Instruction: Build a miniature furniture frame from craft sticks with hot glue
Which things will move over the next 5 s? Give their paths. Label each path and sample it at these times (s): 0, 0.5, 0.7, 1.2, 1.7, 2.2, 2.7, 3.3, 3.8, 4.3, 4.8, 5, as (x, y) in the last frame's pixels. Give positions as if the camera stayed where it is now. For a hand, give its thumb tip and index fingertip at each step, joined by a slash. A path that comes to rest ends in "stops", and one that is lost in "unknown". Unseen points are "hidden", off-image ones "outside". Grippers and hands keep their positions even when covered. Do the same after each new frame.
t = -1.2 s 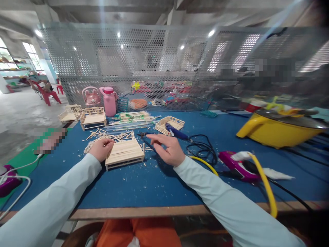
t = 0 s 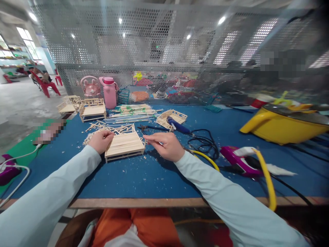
left hand: (113, 136)/(114, 137) (111, 134)/(111, 134) (115, 132)/(116, 132) (127, 143)/(128, 138) (130, 150)/(130, 145) (130, 150)/(131, 145) (130, 150)/(130, 145) (130, 150)/(131, 146) (131, 150)/(133, 146) (132, 152)/(134, 146) stops
right hand: (150, 141)/(142, 139) (149, 141)/(142, 138) (150, 141)/(142, 139) (147, 140)/(141, 138) (146, 140)/(142, 140) (146, 140)/(143, 139) (146, 140)/(143, 140) (158, 137)/(151, 128) (148, 140)/(148, 144) (149, 141)/(149, 144) stops

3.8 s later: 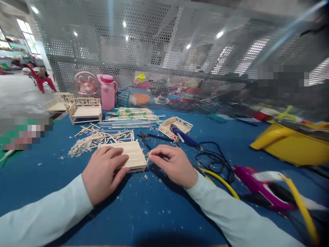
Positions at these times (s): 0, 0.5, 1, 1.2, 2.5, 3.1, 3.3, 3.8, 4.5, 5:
short wooden stick: hidden hidden hidden hidden hidden (166, 159) (166, 159) (166, 159) (164, 154) (164, 139)
left hand: (127, 167)/(130, 160) (128, 169)/(132, 159) (128, 170)/(132, 159) (127, 171)/(131, 160) (110, 166)/(120, 163) (109, 163)/(120, 159) (108, 155)/(115, 152) (108, 145)/(107, 146) (111, 151)/(106, 151) (134, 144)/(149, 136)
right hand: (149, 155)/(149, 159) (151, 157)/(151, 161) (151, 157)/(152, 161) (151, 157)/(152, 162) (152, 160)/(153, 164) (172, 155)/(169, 138) (167, 156)/(159, 145) (170, 147)/(169, 149) (170, 155)/(168, 158) (165, 144)/(160, 140)

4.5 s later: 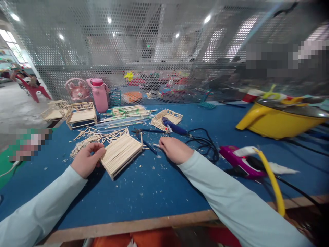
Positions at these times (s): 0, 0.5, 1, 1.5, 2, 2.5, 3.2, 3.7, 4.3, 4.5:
short wooden stick: (157, 145) (154, 132) (156, 131) hidden hidden hidden hidden hidden hidden hidden
left hand: (107, 148)/(104, 149) (128, 140)/(141, 131) (129, 144)/(143, 135) (130, 144)/(143, 136) stops
right hand: (162, 145)/(161, 148) (156, 136)/(152, 133) (158, 135)/(156, 135) (154, 141)/(145, 130) (154, 144)/(140, 131) (155, 145)/(142, 130) (157, 144)/(144, 130) (156, 146)/(141, 133) stops

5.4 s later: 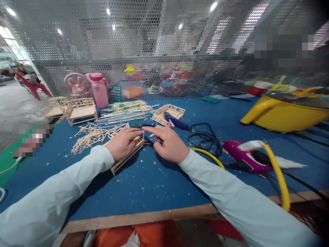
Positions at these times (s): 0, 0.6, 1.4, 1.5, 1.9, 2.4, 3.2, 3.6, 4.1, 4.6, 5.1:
left hand: (132, 140)/(145, 133) (133, 141)/(145, 133) (134, 140)/(146, 132) (134, 140)/(147, 132) (133, 141)/(146, 134) (133, 141)/(147, 133) (133, 141)/(147, 133) (133, 140)/(147, 133) (134, 141)/(147, 134) (131, 141)/(143, 128) (101, 130)/(105, 124)
right hand: (157, 141)/(142, 128) (156, 140)/(142, 130) (156, 140)/(142, 129) (157, 140)/(142, 129) (156, 141)/(142, 130) (159, 138)/(154, 114) (157, 140)/(142, 128) (157, 140)/(143, 130) (157, 141)/(142, 130) (162, 134)/(160, 112) (161, 128)/(156, 131)

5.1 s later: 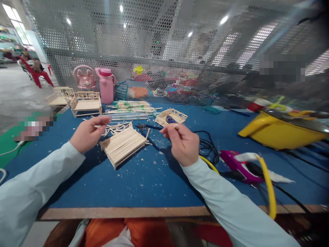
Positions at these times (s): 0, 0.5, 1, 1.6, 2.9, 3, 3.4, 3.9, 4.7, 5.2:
slatted craft-stick furniture frame: (124, 145) (122, 144) (125, 143) (132, 138) (131, 141) stops
short wooden stick: hidden (121, 152) (118, 151) (118, 152) (119, 144) (120, 144) (116, 143) (113, 136) (107, 135) (106, 134)
left hand: (107, 125)/(111, 120) (109, 144)/(110, 138) (111, 139)/(112, 135) (116, 135)/(117, 129) (121, 142)/(120, 145) (121, 143)/(119, 145) (121, 145)/(117, 144) (118, 141)/(113, 139) (115, 137)/(108, 141) (114, 136)/(108, 139)
right hand: (168, 129)/(162, 132) (117, 153)/(116, 151) (116, 152)/(115, 154) (116, 157)/(116, 160) (118, 150)/(121, 150) (119, 152)/(121, 150) (118, 150)/(120, 145) (119, 157)/(119, 153) (157, 145)/(154, 142) (153, 149)/(150, 149)

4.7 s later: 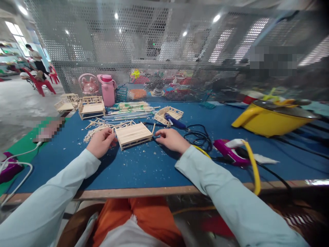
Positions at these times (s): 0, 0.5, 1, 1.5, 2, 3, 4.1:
right hand: (157, 139)/(154, 137) (153, 142)/(151, 143) (156, 141)/(158, 141) (166, 136)/(153, 125) (166, 136)/(152, 127) stops

